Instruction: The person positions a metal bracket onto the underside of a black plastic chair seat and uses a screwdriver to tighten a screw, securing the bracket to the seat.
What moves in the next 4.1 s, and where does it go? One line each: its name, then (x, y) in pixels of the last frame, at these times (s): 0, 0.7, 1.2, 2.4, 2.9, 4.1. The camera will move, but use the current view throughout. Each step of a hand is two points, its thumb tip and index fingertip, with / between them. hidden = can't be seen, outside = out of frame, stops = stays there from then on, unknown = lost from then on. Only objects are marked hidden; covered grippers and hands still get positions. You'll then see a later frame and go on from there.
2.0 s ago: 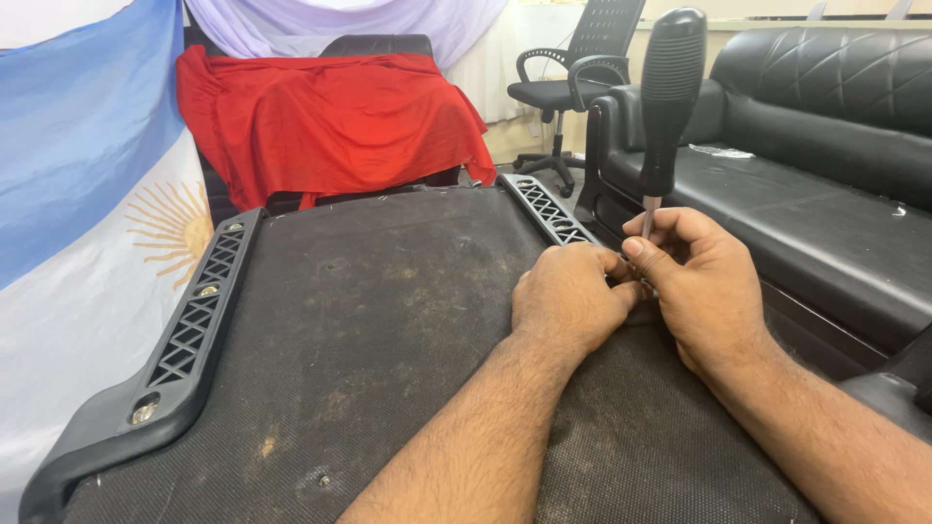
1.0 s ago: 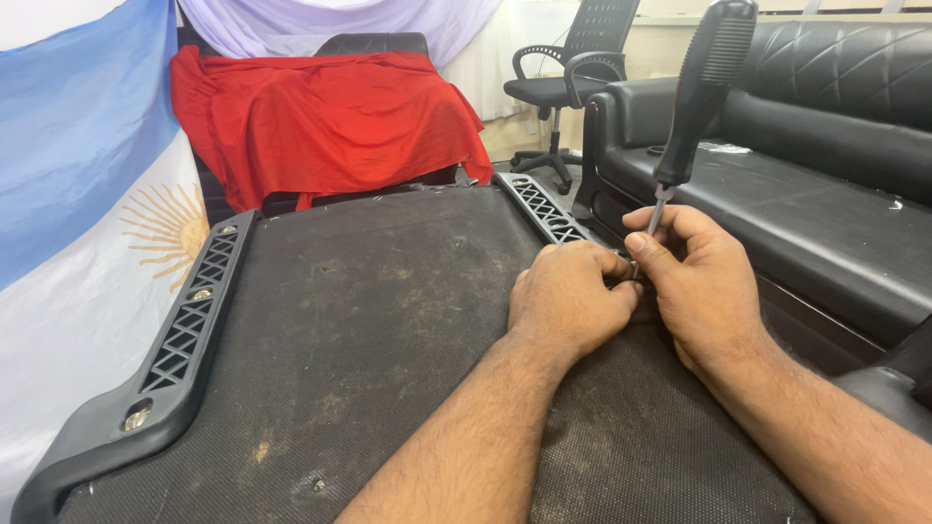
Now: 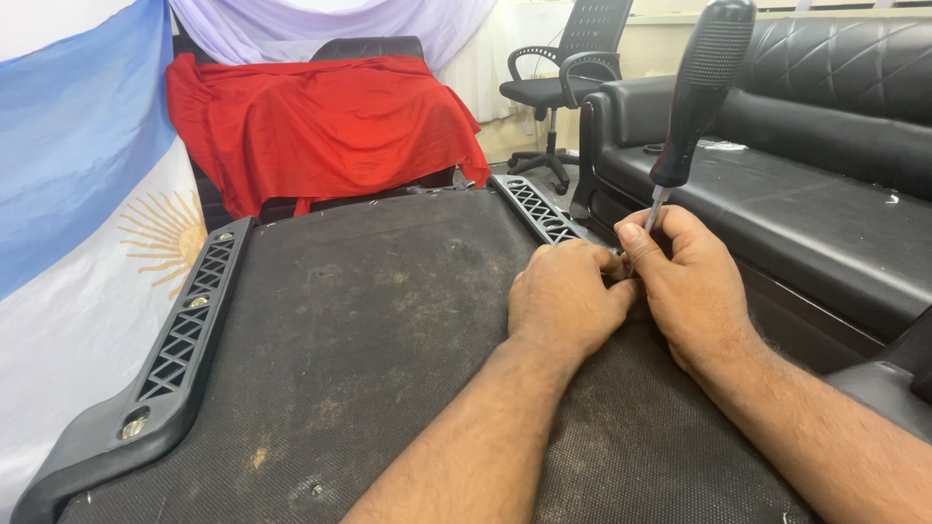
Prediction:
black-handled screwdriver: (680, 143) (686, 143) (685, 139) (675, 140) (672, 145) (651, 143)
right hand: (626, 228)/(619, 234) (627, 233)/(621, 222) (631, 233)/(621, 222) (622, 244)/(621, 214) (622, 246)/(620, 215) (632, 240)/(630, 231)

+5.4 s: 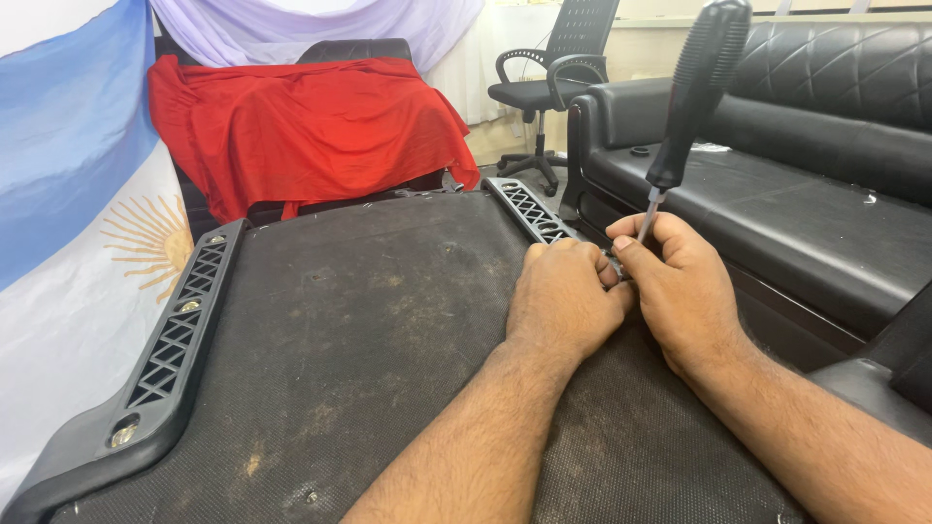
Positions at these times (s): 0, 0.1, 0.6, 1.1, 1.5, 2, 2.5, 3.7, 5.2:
black-handled screwdriver: (677, 143) (684, 143) (700, 150) (680, 145) (653, 142) (645, 140) (682, 140) stops
left hand: (632, 292)/(608, 284) (632, 294)/(614, 274) (628, 293)/(611, 293) (622, 293)/(609, 294) (622, 289)/(617, 282) (632, 290)/(624, 270) (641, 293)/(619, 267) (631, 290)/(624, 271) (629, 287)/(621, 283)

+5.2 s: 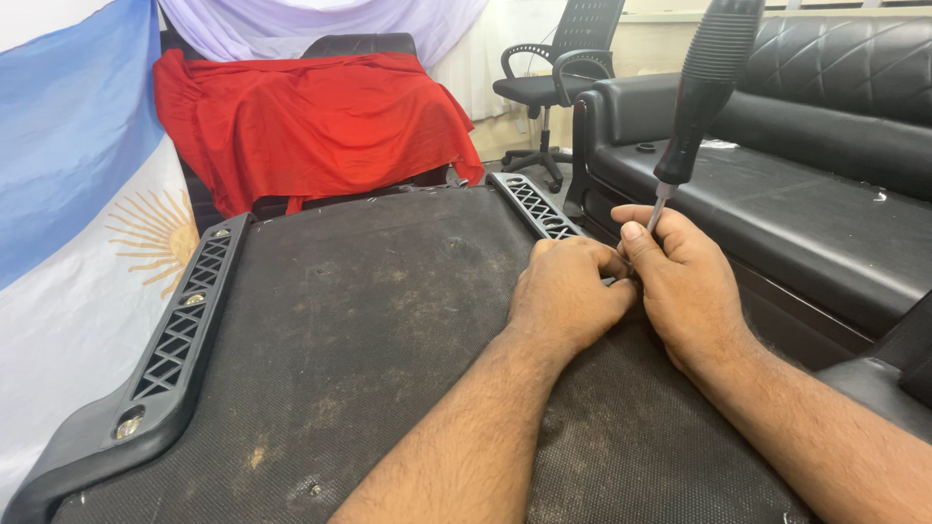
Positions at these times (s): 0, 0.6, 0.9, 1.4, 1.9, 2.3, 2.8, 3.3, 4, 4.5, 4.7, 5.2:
black-handled screwdriver: (686, 140) (658, 139) (634, 135) (682, 141) (670, 142) (676, 140) (680, 140) (663, 135) (681, 139) (685, 139) (679, 138) (667, 134)
right hand: (628, 228)/(613, 218) (622, 236)/(616, 215) (631, 234)/(616, 226) (633, 227)/(618, 227) (633, 228)/(616, 228) (631, 228)/(612, 227) (629, 229)/(611, 225) (630, 227)/(615, 221) (629, 228)/(613, 225) (631, 227)/(615, 212) (631, 227)/(631, 192) (629, 228)/(626, 215)

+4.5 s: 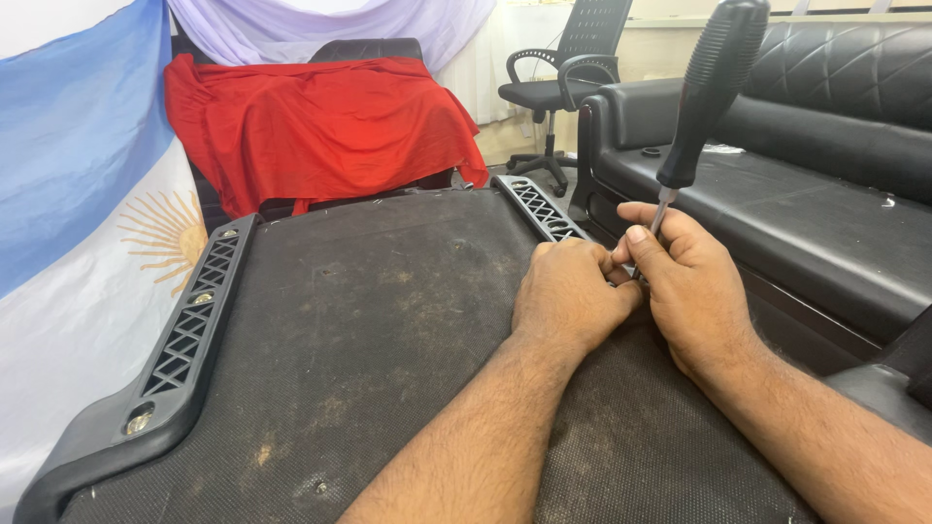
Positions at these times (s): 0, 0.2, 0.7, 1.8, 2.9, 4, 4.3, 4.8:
black-handled screwdriver: (689, 144) (683, 143) (671, 139) (671, 142) (668, 143) (686, 143) (698, 147) (693, 145)
left hand: (633, 293)/(615, 295) (643, 296)/(624, 271) (639, 291)/(622, 300) (634, 297)/(624, 292) (634, 296)/(631, 288) (636, 297)/(631, 277) (638, 293)/(618, 294) (630, 296)/(621, 281)
right hand: (635, 231)/(620, 216) (636, 231)/(636, 196) (633, 232)/(630, 219) (636, 234)/(625, 225) (634, 236)/(625, 225) (636, 234)/(623, 225) (633, 235)/(620, 224) (631, 237)/(615, 226)

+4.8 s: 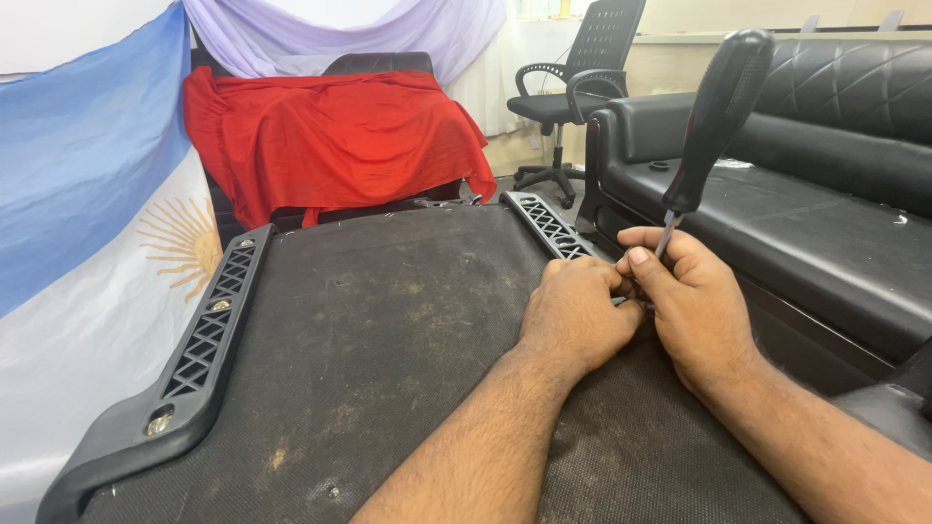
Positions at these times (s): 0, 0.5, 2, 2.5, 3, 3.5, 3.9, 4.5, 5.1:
black-handled screwdriver: (698, 166) (687, 153) (693, 158) (697, 158) (706, 161) (709, 165) (689, 160) (669, 156) (679, 159)
right hand: (636, 254)/(621, 243) (636, 242)/(619, 235) (647, 244)/(636, 231) (648, 243)/(634, 232) (648, 241)/(631, 232) (642, 242)/(624, 234) (629, 247)/(626, 226) (643, 245)/(632, 236) (644, 240)/(631, 236)

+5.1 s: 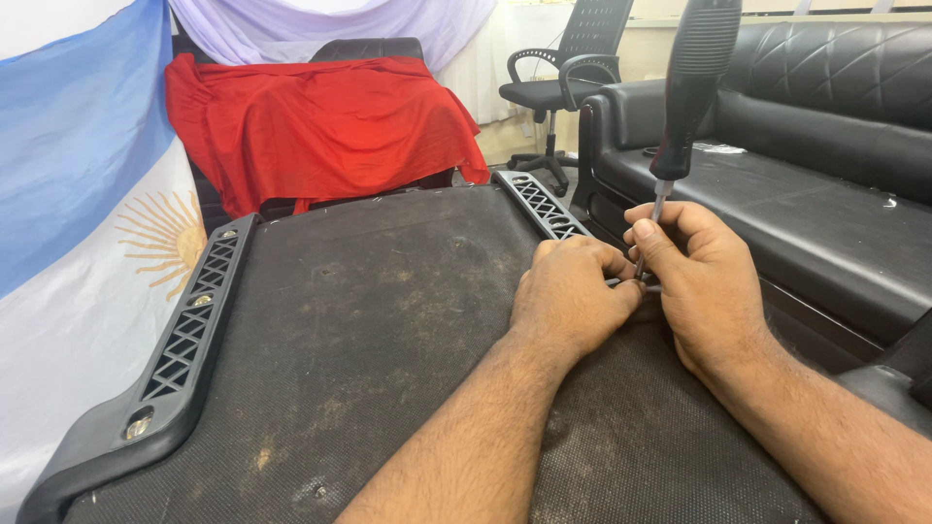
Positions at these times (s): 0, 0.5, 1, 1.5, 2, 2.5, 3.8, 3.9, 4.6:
black-handled screwdriver: (677, 140) (685, 141) (713, 143) (682, 136) (695, 140) (685, 138) (695, 139) (693, 139) (709, 143)
left hand: (632, 291)/(626, 280) (633, 289)/(632, 273) (644, 295)/(628, 271) (648, 295)/(620, 292) (656, 296)/(623, 294) (633, 289)/(626, 281) (637, 293)/(623, 282) (638, 290)/(630, 270) (629, 293)/(632, 272)
right hand: (641, 225)/(628, 220) (642, 224)/(626, 221) (648, 220)/(630, 216) (645, 228)/(634, 215) (641, 226)/(630, 209) (638, 232)/(636, 201) stops

